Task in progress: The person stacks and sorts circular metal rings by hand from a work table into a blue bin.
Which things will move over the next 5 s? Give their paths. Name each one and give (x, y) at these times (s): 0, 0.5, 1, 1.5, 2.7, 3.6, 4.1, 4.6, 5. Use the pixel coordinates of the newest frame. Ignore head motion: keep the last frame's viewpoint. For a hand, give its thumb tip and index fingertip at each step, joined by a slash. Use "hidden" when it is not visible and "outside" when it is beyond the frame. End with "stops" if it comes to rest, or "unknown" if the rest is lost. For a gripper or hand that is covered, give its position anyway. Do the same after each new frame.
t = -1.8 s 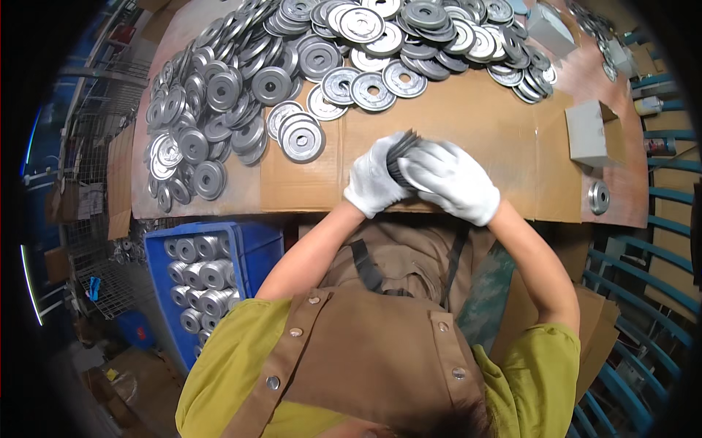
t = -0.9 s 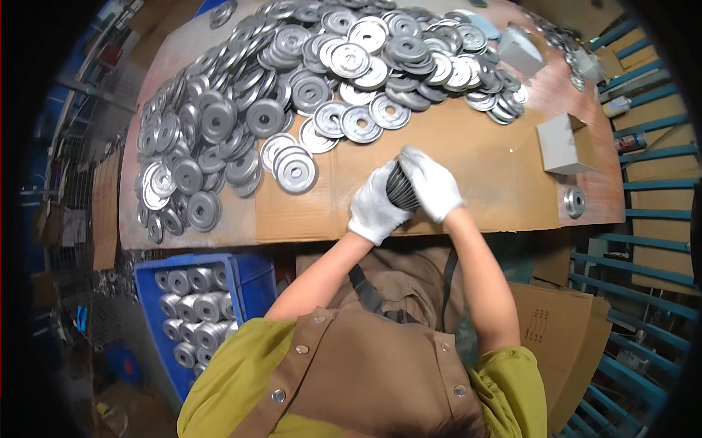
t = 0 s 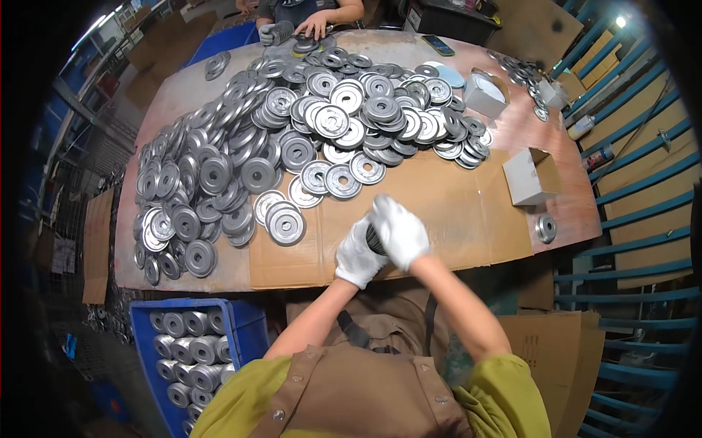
stack of metal rings: (376, 238) (392, 225) (386, 228) (371, 234) (378, 239) (365, 245) (391, 234) (394, 223) (379, 234)
left hand: (391, 242)/(371, 214) (397, 245)/(380, 199) (390, 246)/(374, 203) (381, 245)/(368, 216) (388, 246)/(368, 219) (389, 247)/(372, 221) (395, 248)/(373, 218) (401, 240)/(378, 202) (388, 244)/(365, 215)
right hand: (374, 226)/(377, 206) (398, 199)/(391, 195) (398, 211)/(390, 202) (377, 268)/(362, 247) (399, 244)/(397, 225) (363, 238)/(362, 212) (394, 210)/(382, 205) (408, 201)/(396, 197) (390, 213)/(387, 200)

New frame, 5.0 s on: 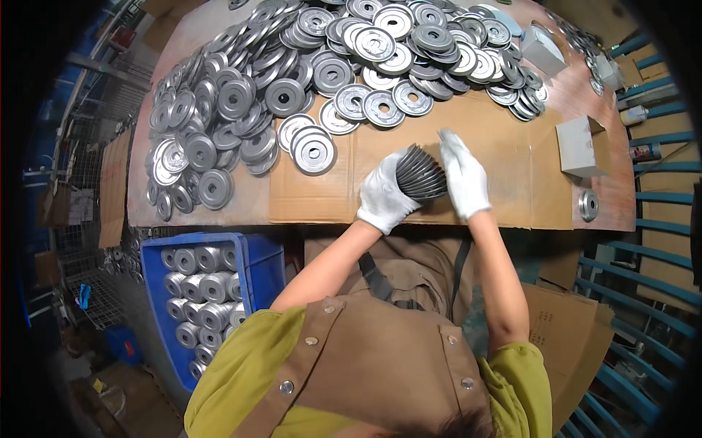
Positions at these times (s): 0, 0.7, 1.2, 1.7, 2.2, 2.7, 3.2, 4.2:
stack of metal rings: (420, 174) (431, 174) (421, 167) (416, 167) (429, 175) (435, 170) (408, 179) (420, 175)
left hand: (428, 187)/(406, 151) (436, 189)/(417, 151) (423, 185)/(413, 152) (426, 188)/(413, 153) (436, 191)/(417, 152) (442, 189)/(424, 148) (428, 188)/(411, 152) (432, 193)/(414, 150)
right hand: (436, 152)/(433, 137) (428, 145)/(419, 136) (418, 215)/(408, 192) (427, 214)/(412, 190) (460, 205)/(458, 180) (441, 160)/(443, 143) (411, 171)/(415, 140) (435, 148)/(426, 137)

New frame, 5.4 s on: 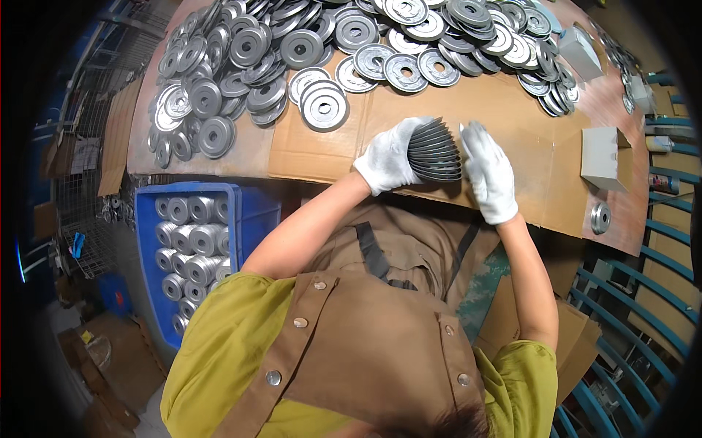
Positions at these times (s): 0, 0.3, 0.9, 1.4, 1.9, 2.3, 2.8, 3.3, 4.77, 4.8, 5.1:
stack of metal rings: (434, 151) (430, 139) (429, 145) (416, 150) (443, 152) (464, 145) (435, 149) (425, 138) (412, 148) (414, 148) (432, 150)
left hand: (437, 169)/(428, 122) (435, 167)/(429, 122) (441, 162)/(434, 121) (436, 165)/(421, 126) (441, 169)/(430, 124) (459, 168)/(457, 106) (436, 165)/(429, 119) (431, 160)/(423, 125) (435, 162)/(423, 128) (434, 161)/(422, 128) (439, 169)/(423, 124)
right hand: (461, 163)/(456, 133) (419, 185)/(406, 155) (435, 179)/(430, 146) (421, 144)/(430, 117) (438, 122)/(430, 114) (483, 120)/(472, 111) (462, 127)/(451, 116) (421, 182)/(407, 155) (427, 135)/(436, 113) (425, 137)/(434, 115) (441, 119)/(433, 110)

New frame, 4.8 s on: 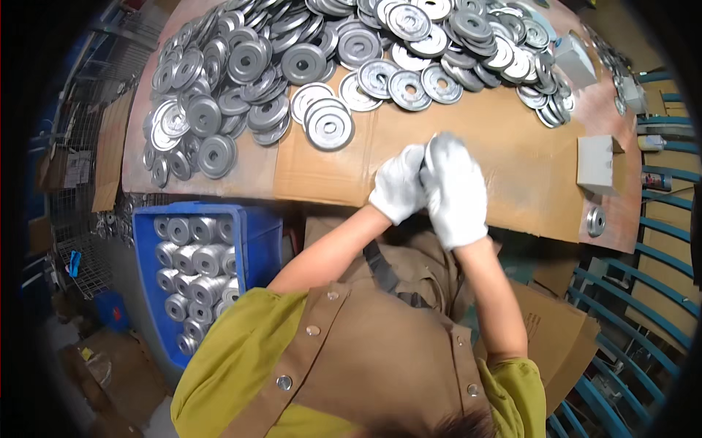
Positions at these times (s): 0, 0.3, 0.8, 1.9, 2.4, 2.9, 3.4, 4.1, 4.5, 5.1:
stack of metal rings: (426, 168) (443, 170) (438, 167) (457, 174) (471, 172) (436, 171) (434, 169) (453, 170) (454, 171) (445, 169)
left hand: (443, 180)/(433, 148) (449, 188)/(435, 145) (438, 184)/(435, 148) (450, 190)/(464, 136) (471, 189)/(469, 124) (445, 185)/(437, 142) (447, 181)/(441, 149) (454, 185)/(444, 145) (452, 180)/(445, 145) (446, 185)/(437, 138)
right hand: (438, 159)/(445, 136) (452, 139)/(442, 129) (452, 142)/(446, 127) (488, 156)/(480, 145) (502, 152)/(491, 143) (471, 185)/(469, 157) (440, 200)/(438, 170) (448, 141)/(448, 124) (451, 144)/(451, 127) (457, 141)/(448, 131)

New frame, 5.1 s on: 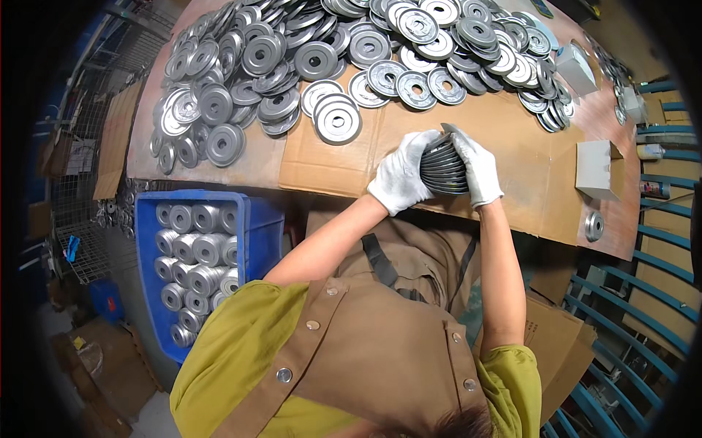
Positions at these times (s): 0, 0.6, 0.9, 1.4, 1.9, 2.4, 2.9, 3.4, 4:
stack of metal rings: (443, 165) (441, 170) (444, 176) (450, 170) (480, 167) (431, 170) (433, 169) (429, 166) (424, 160)
left hand: (444, 181)/(436, 134) (442, 182)/(438, 146) (440, 185)/(442, 150) (446, 181)/(442, 149) (477, 182)/(476, 124) (435, 189)/(426, 144) (435, 182)/(427, 144) (432, 183)/(424, 138) (426, 179)/(423, 141)
right hand: (455, 138)/(446, 129) (461, 165)/(456, 140) (455, 177)/(438, 150) (475, 179)/(464, 155) (509, 156)/(501, 143) (463, 164)/(460, 141) (455, 169)/(444, 142) (451, 146)/(448, 130) (440, 136)/(438, 123)

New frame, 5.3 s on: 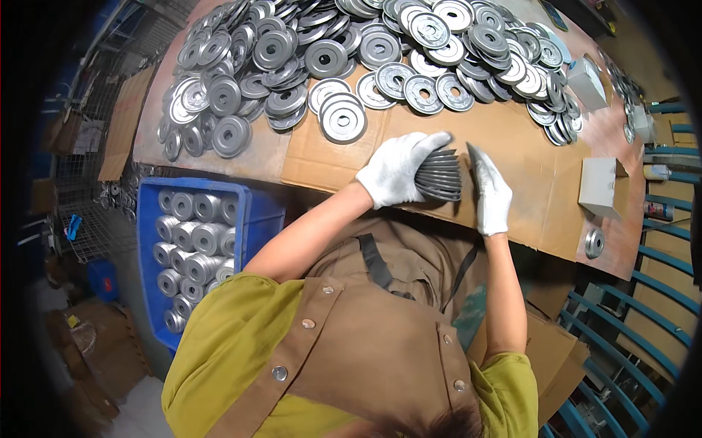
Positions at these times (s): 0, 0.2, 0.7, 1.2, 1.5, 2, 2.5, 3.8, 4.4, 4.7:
stack of metal rings: (439, 174) (458, 171) (433, 165) (423, 157) (424, 157) (431, 165) (438, 172) (447, 169) (436, 173) (432, 170)
left hand: (438, 189)/(446, 140) (449, 189)/(460, 128) (435, 187)/(436, 129) (430, 186)/(426, 144) (430, 189)/(427, 146) (435, 180)/(428, 146) (440, 187)/(432, 144) (447, 186)/(438, 145) (436, 190)/(435, 141) (431, 187)/(436, 151)
right hand: (477, 166)/(471, 153) (497, 160)/(488, 148) (475, 161)/(467, 144) (423, 197)/(413, 166) (408, 188)/(406, 156) (418, 147)/(424, 126) (440, 136)/(428, 133) (445, 136)/(442, 123) (449, 139)/(439, 130) (449, 138)/(443, 129)

